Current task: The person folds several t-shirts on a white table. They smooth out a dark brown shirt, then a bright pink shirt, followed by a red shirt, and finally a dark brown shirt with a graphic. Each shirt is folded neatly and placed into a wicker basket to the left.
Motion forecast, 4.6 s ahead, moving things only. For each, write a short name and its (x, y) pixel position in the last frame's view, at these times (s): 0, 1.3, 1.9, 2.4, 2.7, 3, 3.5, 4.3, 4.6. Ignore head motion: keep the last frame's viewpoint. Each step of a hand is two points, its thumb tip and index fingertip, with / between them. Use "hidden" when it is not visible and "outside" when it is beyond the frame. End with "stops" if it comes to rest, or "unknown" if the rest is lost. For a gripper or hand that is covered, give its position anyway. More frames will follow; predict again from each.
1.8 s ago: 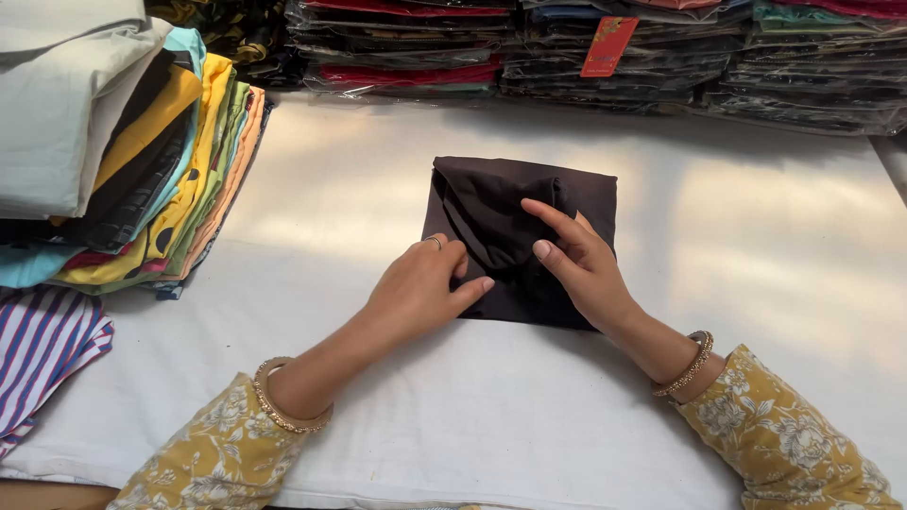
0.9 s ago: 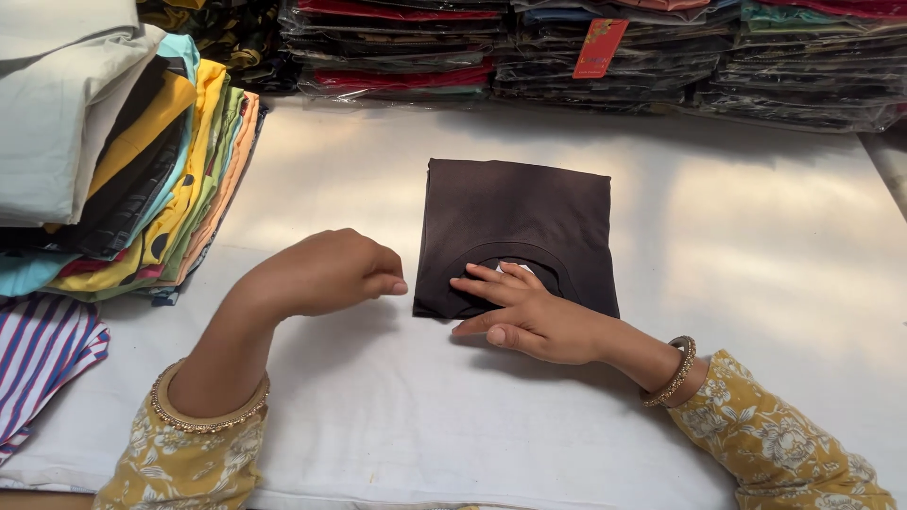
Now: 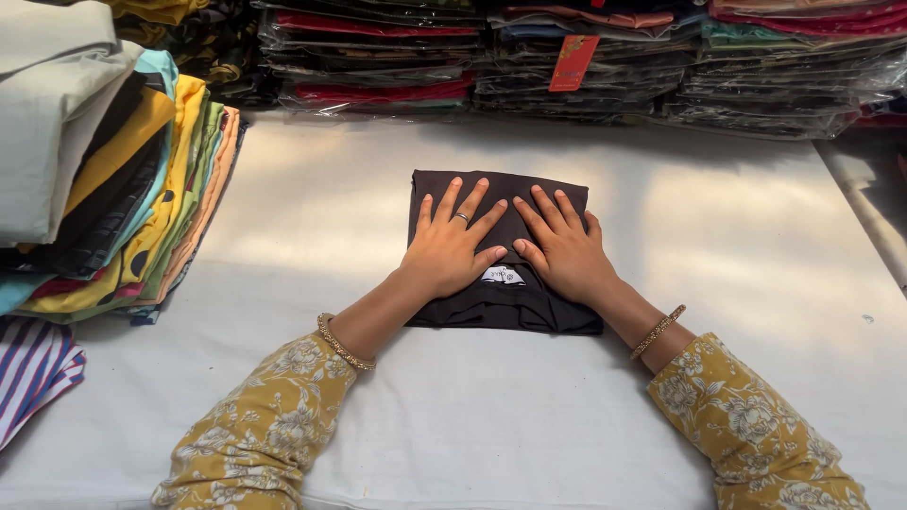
dark brown t-shirt: (500, 252) (508, 246) (306, 243) outside outside outside outside (84, 68) (84, 68)
left hand: (504, 253)/(502, 203) (431, 228)/(455, 228) (161, 43)/(209, 44) outside outside outside (73, 61)/(27, 36) unknown
right hand: (517, 245)/(519, 200) (580, 295)/(572, 261) (511, 101)/(492, 50) (25, 145)/outside (46, 188)/outside (77, 216)/(9, 182) (323, 304)/(292, 278) (565, 281)/(557, 242) (542, 308)/(524, 267)

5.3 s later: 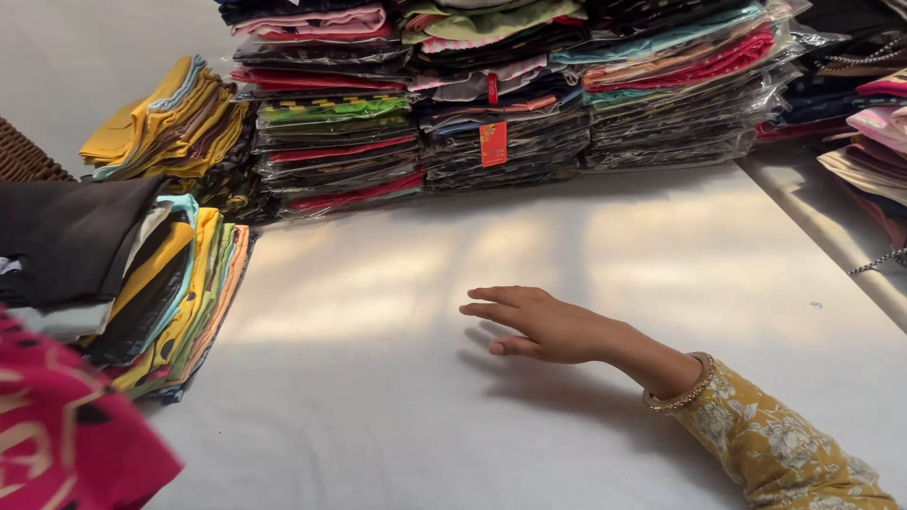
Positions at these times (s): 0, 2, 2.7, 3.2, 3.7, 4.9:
bright pink printed t-shirt: (68, 432) (505, 293) (406, 267) (582, 187) (812, 127) (445, 306)
right hand: (492, 352)/(466, 313) (555, 250)/(561, 246) (606, 160)/(623, 145) (837, 60)/(842, 40) (632, 29)/(632, 1) (556, 350)/(548, 333)

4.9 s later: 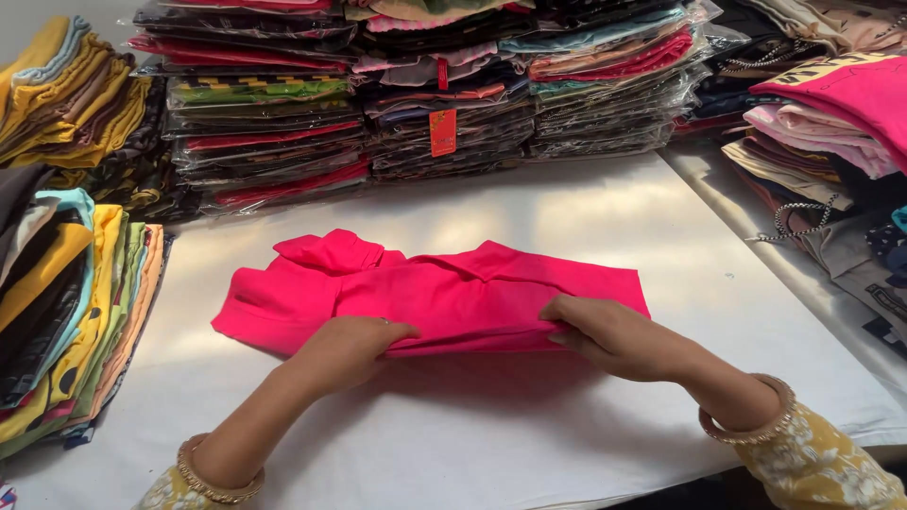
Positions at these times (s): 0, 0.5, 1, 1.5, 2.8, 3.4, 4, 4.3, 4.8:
bright pink printed t-shirt: (439, 297) (483, 297) (408, 39) (451, 271) (459, 324) (467, 309) (457, 303) (451, 311) (449, 291)
left hand: (388, 360)/(412, 332) (128, 258)/(72, 222) outside (252, 360)/(267, 342) (286, 237)/(267, 223) (312, 202)/(297, 200) (273, 193)/(263, 189) (297, 210)/(271, 218) (423, 387)/(437, 328)
right hand: (556, 341)/(547, 324) (771, 238)/(761, 217) (741, 6)/outside (647, 295)/(630, 282) (591, 181)/(601, 164) (573, 181)/(568, 173) (580, 159)/(575, 157) (561, 185)/(563, 184) (549, 354)/(529, 310)

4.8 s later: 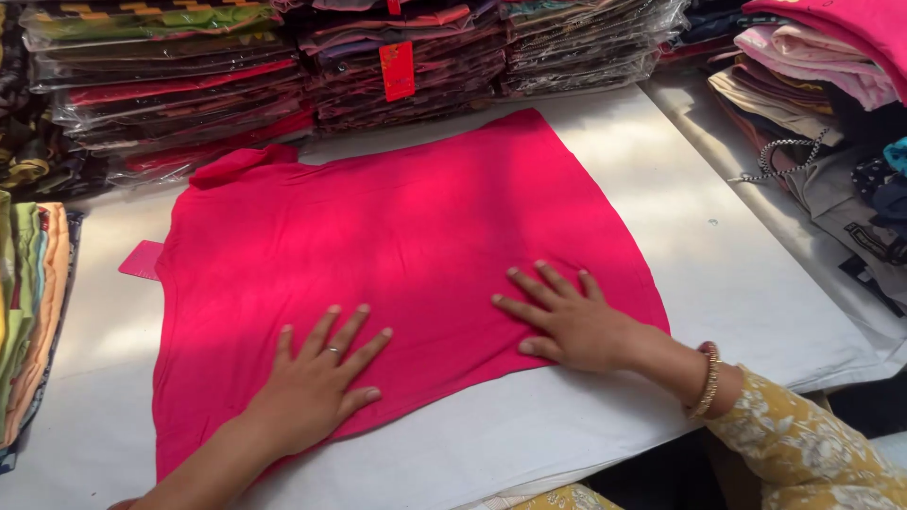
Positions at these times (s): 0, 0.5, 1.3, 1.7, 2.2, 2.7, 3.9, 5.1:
bright pink printed t-shirt: (404, 276) (399, 279) (391, 239) (396, 251) (403, 248) (392, 249) (402, 264) (402, 264)
left hand: (379, 393)/(391, 326) outside/(261, 473) (142, 289)/(142, 250) (119, 338)/(127, 309) (182, 387)/(166, 333) (148, 389)/(169, 358) (67, 322)/(71, 296) (296, 222)/(261, 194)
right hand: (516, 345)/(494, 295) (631, 394)/(615, 347) (605, 223)/(600, 227) (590, 251)/(578, 228) (619, 288)/(596, 235) (612, 265)/(597, 229) (524, 275)/(510, 234) (464, 192)/(469, 160)

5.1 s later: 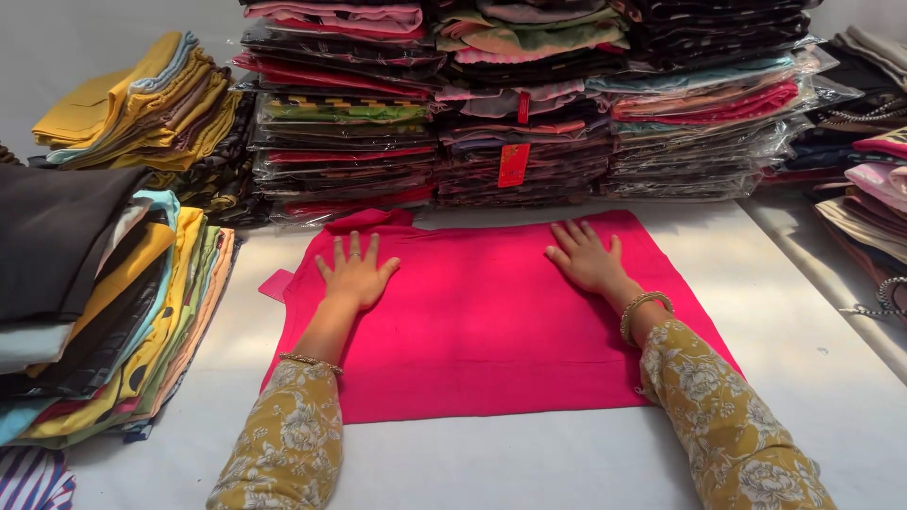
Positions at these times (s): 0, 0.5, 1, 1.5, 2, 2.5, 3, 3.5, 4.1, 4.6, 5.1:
bright pink printed t-shirt: (489, 319) (483, 303) (481, 298) (476, 298) (473, 304) (471, 311) (463, 308) (475, 310) (465, 309) (472, 310) (476, 307)
left hand: (397, 258)/(373, 233) (350, 205)/(333, 193) (352, 212)/(354, 203) (326, 210)/(326, 203) (255, 250)/(258, 252) (289, 265)/(292, 247) (293, 256)/(289, 230) (301, 262)/(308, 243) (273, 240)/(280, 232) (299, 257)/(302, 243) (350, 275)/(352, 251)
right hand: (547, 251)/(556, 224) (604, 208)/(598, 191) (591, 202)/(587, 190) (612, 216)/(614, 198) (626, 267)/(622, 258) (621, 270)/(614, 256) (624, 267)/(619, 255) (649, 247)/(640, 234) (605, 258)/(611, 230) (608, 259)/(616, 233) (599, 262)/(600, 234)

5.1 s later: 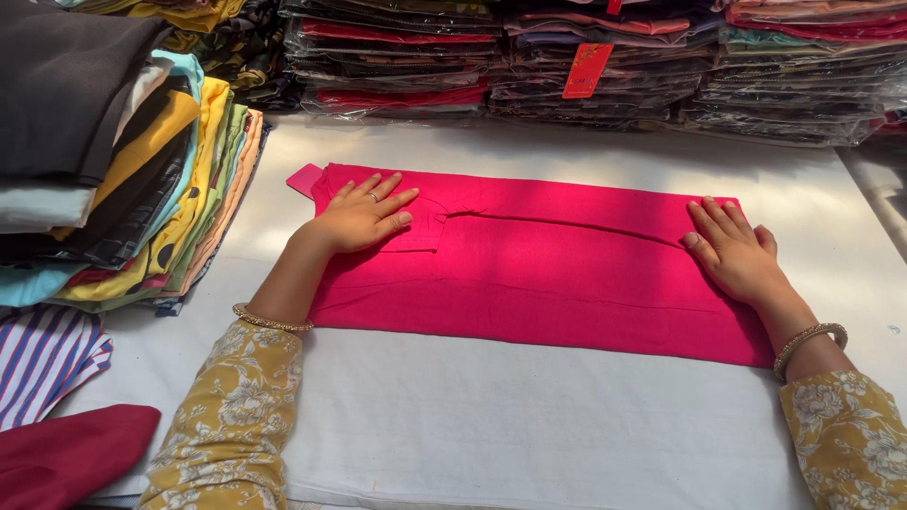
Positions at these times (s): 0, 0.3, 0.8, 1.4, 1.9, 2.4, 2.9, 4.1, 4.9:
left hand: (406, 214)/(408, 187) (355, 189)/(349, 163) (402, 208)/(397, 175) (332, 185)/(327, 168) (328, 181)/(324, 164) (340, 184)/(327, 162) (342, 188)/(330, 170) (321, 176)/(316, 166) (345, 159)/(335, 149)
right hand: (688, 237)/(693, 204) (691, 239)/(698, 205) (693, 246)/(697, 211) (697, 244)/(705, 212) (692, 241)/(701, 208) (695, 233)/(709, 201) (694, 243)/(706, 210) (685, 232)/(701, 202) (731, 185)/(747, 176)

